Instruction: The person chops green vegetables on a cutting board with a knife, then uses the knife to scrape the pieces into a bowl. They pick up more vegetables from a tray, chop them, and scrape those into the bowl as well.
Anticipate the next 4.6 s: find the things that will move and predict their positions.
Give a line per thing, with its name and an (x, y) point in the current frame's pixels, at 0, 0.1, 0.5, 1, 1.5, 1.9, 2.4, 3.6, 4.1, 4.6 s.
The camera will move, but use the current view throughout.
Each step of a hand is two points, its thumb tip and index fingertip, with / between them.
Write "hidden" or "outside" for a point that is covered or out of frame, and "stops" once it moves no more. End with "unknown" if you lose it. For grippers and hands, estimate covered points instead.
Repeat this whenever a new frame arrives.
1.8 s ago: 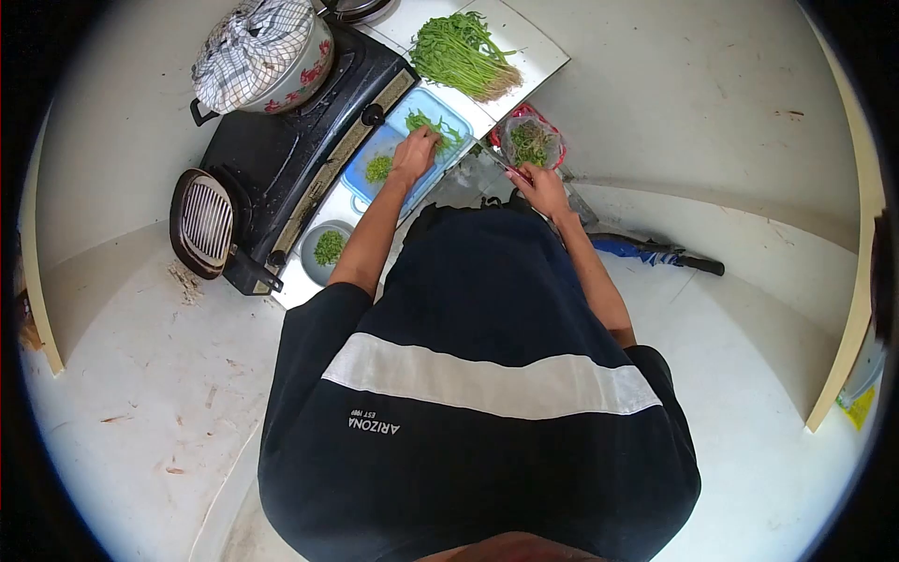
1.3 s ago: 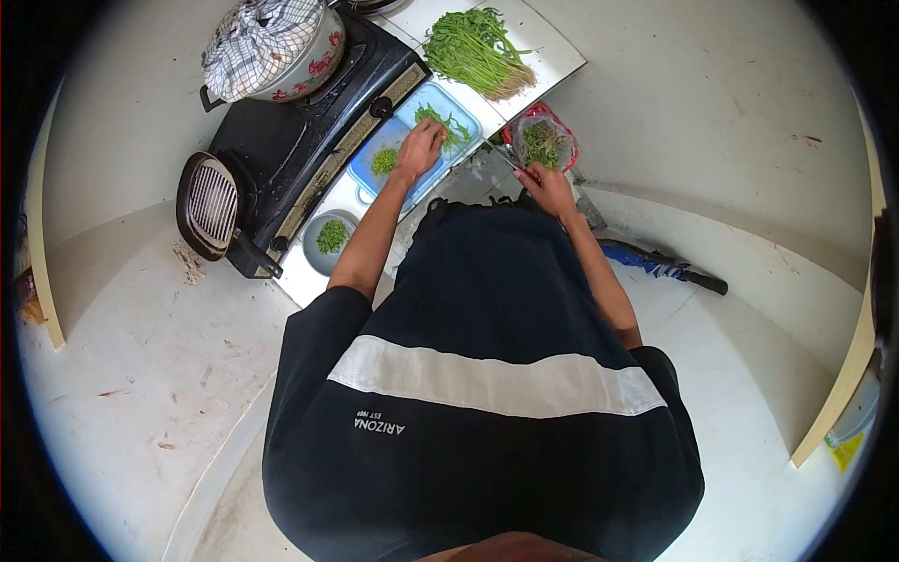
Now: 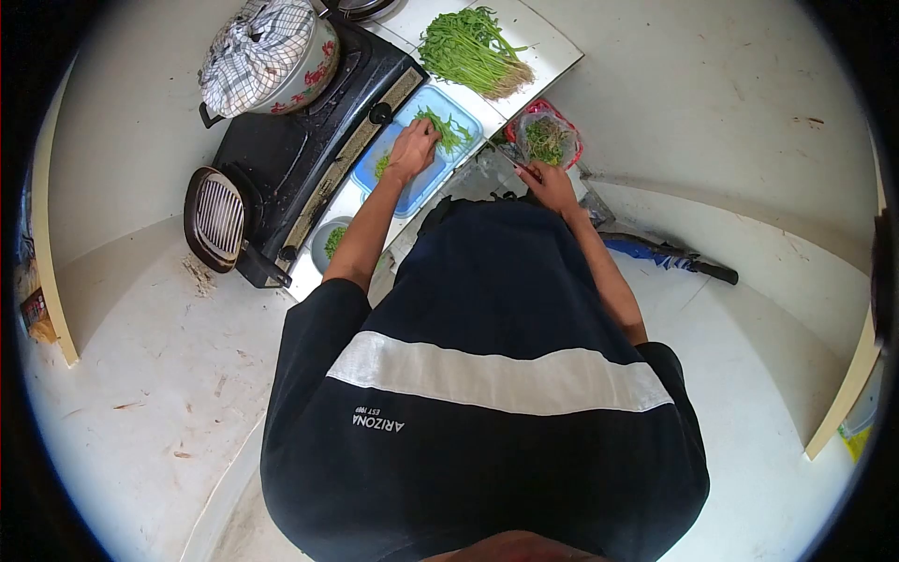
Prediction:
knife with red handle: (508, 157) (509, 157) (508, 155) (501, 146) (457, 75) (416, 90) (393, 115) (404, 112) (421, 170) (411, 189)
thin green vegetable stem: hidden hidden (426, 121) (427, 122) (430, 113) (408, 137) (391, 157) (421, 157) (403, 232) (357, 217)
left hand: (431, 147)/(438, 139) (430, 146)/(438, 138) (424, 143)/(434, 131) (429, 124)/(429, 120) (424, 113)/(425, 111) (410, 139)/(412, 133) (394, 162)/(399, 158) (425, 161)/(425, 159) (404, 224)/(402, 223) (353, 213)/(353, 210)
right hand: (518, 171)/(532, 176) (518, 170)/(531, 176) (516, 168)/(529, 174) (506, 158)/(520, 166) (445, 111)/(452, 107) (412, 130)/(417, 129) (392, 152)/(400, 149) (421, 145)/(427, 144) (445, 169)/(448, 160) (433, 181)/(432, 169)

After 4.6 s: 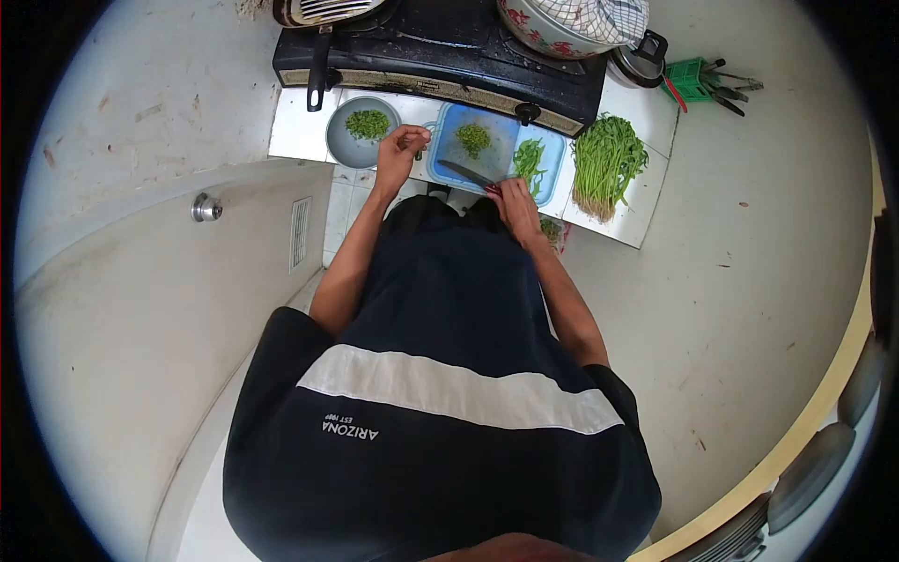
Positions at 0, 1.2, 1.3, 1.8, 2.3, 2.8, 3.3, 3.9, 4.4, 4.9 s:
knife with red handle: (471, 176) (495, 166) (496, 165) (489, 156) (484, 152) (489, 159) (473, 168) (466, 167) (480, 172) (469, 175)
thin green vegetable stem: (423, 142) (418, 141) (419, 140) (428, 139) (439, 141) (447, 154) (451, 161) stops
left hand: (426, 136)/(428, 134) (423, 130)/(426, 127) (424, 129)/(427, 126) (433, 130)/(436, 126) (442, 138)/(444, 137) (444, 154)/(445, 151) (444, 166)/(451, 160) (445, 173)/(455, 164) stops
right hand: (491, 194)/(500, 187) (522, 178)/(526, 173) (523, 176)/(525, 169) (517, 168)/(519, 159) (509, 168)/(516, 161) (502, 181)/(507, 180) (487, 190)/(494, 191) (473, 194)/(483, 197) (491, 194)/(498, 200) (478, 198)/(487, 199)

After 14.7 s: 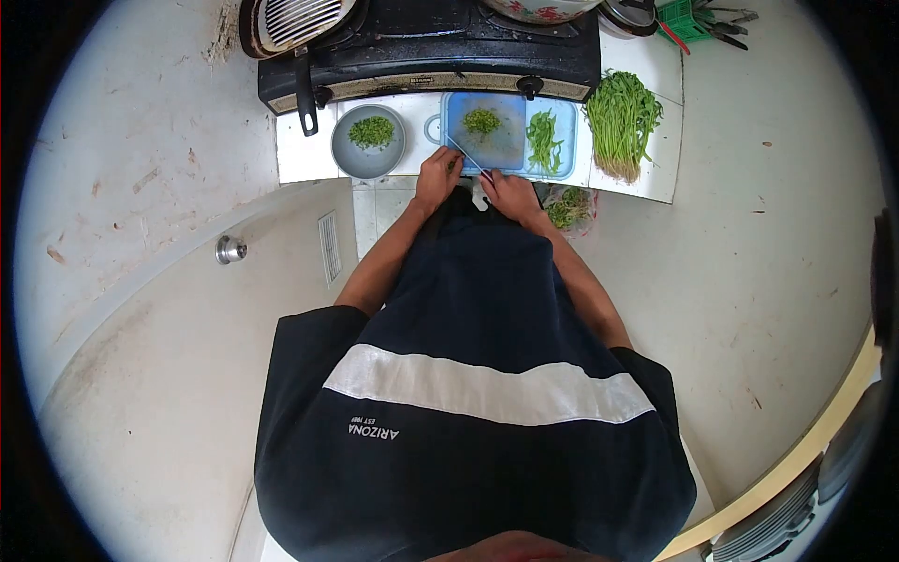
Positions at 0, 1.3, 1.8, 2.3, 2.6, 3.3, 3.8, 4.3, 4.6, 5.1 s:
knife with red handle: (471, 157) (467, 156) (484, 142) (475, 158) (468, 155) (472, 154) (468, 154) (469, 160) (465, 155) (484, 144)
right hand: (480, 179)/(495, 179) (475, 176)/(490, 175) (495, 166)/(509, 168) (485, 180)/(498, 182) (476, 176)/(492, 178) (483, 178)/(496, 179) (477, 175)/(492, 176) (478, 180)/(492, 181) (474, 176)/(489, 177) (490, 167)/(504, 171)

